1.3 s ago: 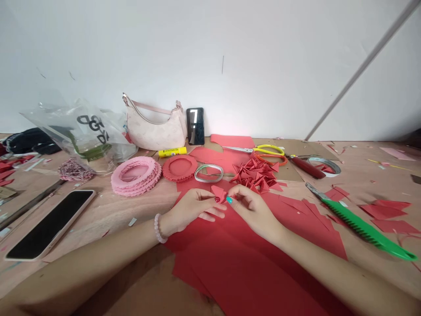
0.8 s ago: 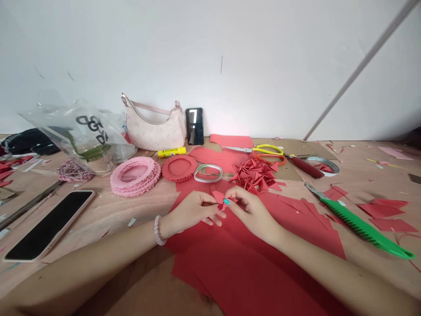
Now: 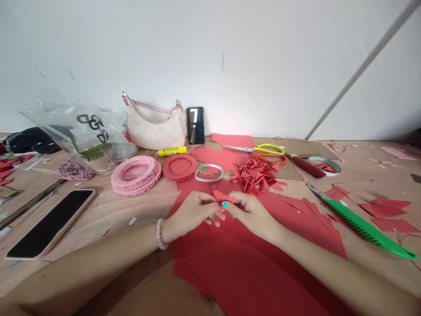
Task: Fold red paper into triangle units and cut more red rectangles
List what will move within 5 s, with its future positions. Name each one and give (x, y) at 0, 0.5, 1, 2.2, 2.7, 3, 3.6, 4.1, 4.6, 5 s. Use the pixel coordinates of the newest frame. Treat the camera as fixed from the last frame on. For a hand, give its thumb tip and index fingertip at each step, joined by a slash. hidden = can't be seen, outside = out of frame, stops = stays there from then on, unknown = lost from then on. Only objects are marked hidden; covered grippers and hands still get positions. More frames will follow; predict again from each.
folded red paper triangle unit: (222, 197) (222, 196) (221, 198) (221, 207) (222, 215) (220, 206) (222, 211) (219, 212) (220, 214) (221, 218)
left hand: (219, 209)/(225, 217) (221, 204)/(225, 213) (221, 212)/(223, 221) (219, 198)/(205, 209) (220, 206)/(209, 216) (219, 199)/(210, 213) (222, 204)/(213, 217) (222, 209)/(218, 218) (225, 222)/(222, 226) (218, 217)/(218, 227)
right hand: (225, 203)/(232, 213) (224, 201)/(225, 209) (224, 202)/(230, 213) (226, 199)/(229, 214) (225, 201)/(235, 221) (231, 197)/(231, 207) (227, 204)/(229, 211) (229, 206)/(225, 207) (232, 212)/(225, 207) (227, 210)/(223, 208)

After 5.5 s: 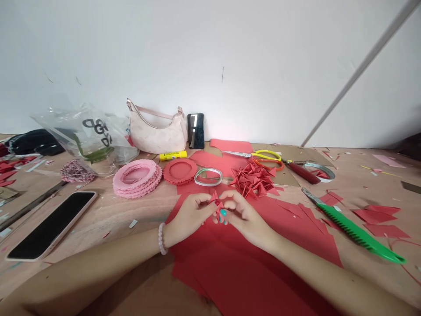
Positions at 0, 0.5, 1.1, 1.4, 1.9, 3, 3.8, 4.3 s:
folded red paper triangle unit: (217, 205) (218, 204) (217, 205) (215, 207) (218, 211) (222, 217) stops
left hand: (219, 203)/(219, 215) (218, 200)/(220, 209) (219, 200)/(220, 205) (216, 200)/(216, 208) (219, 206)/(221, 215) (224, 224)/(220, 238) (224, 219)/(223, 233) (220, 220)/(220, 234)
right hand: (223, 208)/(222, 201) (225, 206)/(224, 201) (228, 206)/(222, 205) (229, 209)/(222, 213) (230, 214)/(223, 213) (223, 215)/(223, 214) (225, 212)/(229, 214) (222, 210)/(228, 220)

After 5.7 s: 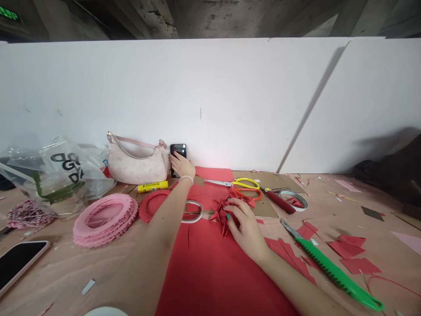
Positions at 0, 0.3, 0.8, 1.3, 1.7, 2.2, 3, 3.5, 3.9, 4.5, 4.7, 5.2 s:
black smartphone: (179, 160) (179, 160) (188, 155) (205, 219) (201, 237) (198, 237) stops
left hand: (189, 162)/(175, 153) (186, 159)/(171, 152) (198, 155)/(177, 141) (210, 206)/(211, 207) (194, 238)/(200, 214) (192, 246)/(196, 212) (191, 249)/(195, 212) (189, 248)/(194, 217) (191, 247)/(198, 221) (193, 244)/(196, 215) (193, 243)/(196, 215) (190, 229)/(192, 209)
right hand: (232, 217)/(223, 210) (232, 217)/(223, 207) (228, 219)/(220, 208) (207, 237)/(211, 209) (207, 232)/(201, 223) (208, 257)/(200, 224) (201, 258)/(199, 224) (207, 262)/(199, 224) (206, 254)/(200, 222) (205, 255)/(200, 223) (205, 257)/(200, 221) (204, 258)/(200, 220)

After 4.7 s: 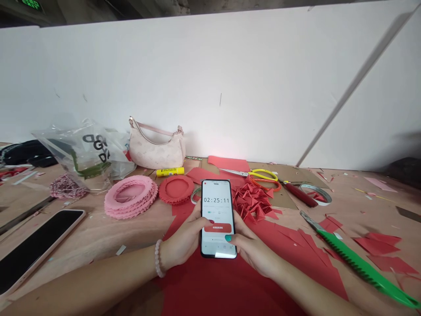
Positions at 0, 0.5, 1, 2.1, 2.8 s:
black smartphone: (218, 219) (218, 218) (217, 218) (217, 218) (219, 205)
left hand: (215, 223)/(216, 198) (212, 210)/(212, 193) (212, 210)/(212, 192) (207, 202)/(219, 198) (199, 196)/(213, 193)
right hand: (226, 236)/(219, 205) (225, 238)/(220, 203) (224, 237)/(220, 204) (223, 232)/(219, 204) (233, 206)/(224, 196)

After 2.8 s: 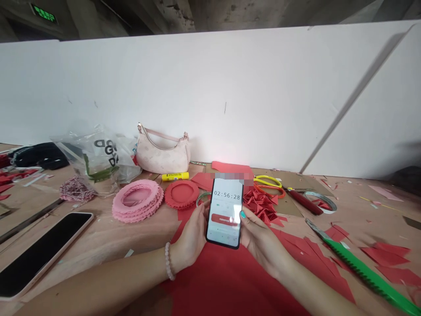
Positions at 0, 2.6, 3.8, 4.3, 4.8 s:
black smartphone: (226, 211) (197, 153) stops
red paper rectangle: hidden hidden (221, 184) (220, 203) (222, 212)
left hand: (205, 201)/(219, 199) (224, 249)/(238, 248) (235, 279)/(251, 283) (222, 219)/(220, 218) (215, 209)/(211, 216)
right hand: (240, 212)/(230, 202) (204, 155)/(199, 151) (225, 177)/(224, 179) (228, 194)/(229, 197) (229, 198)/(230, 201)

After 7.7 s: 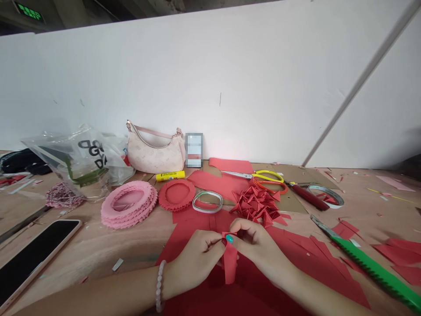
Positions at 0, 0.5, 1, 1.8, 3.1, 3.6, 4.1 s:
red paper rectangle: (230, 257) (230, 258) (229, 251) (238, 254) (238, 249) (239, 249) (239, 255)
left hand: (233, 242)/(234, 264) (229, 240)/(231, 263) (227, 235)/(231, 256) (230, 237)/(233, 254) (226, 233)/(227, 250) (227, 235)/(230, 258) (229, 236)/(227, 253)
right hand: (225, 234)/(232, 241) (224, 237)/(230, 241) (229, 227)/(226, 232) (229, 229)/(228, 236) (227, 228)/(225, 235) (229, 227)/(229, 241) (228, 231)/(225, 236)

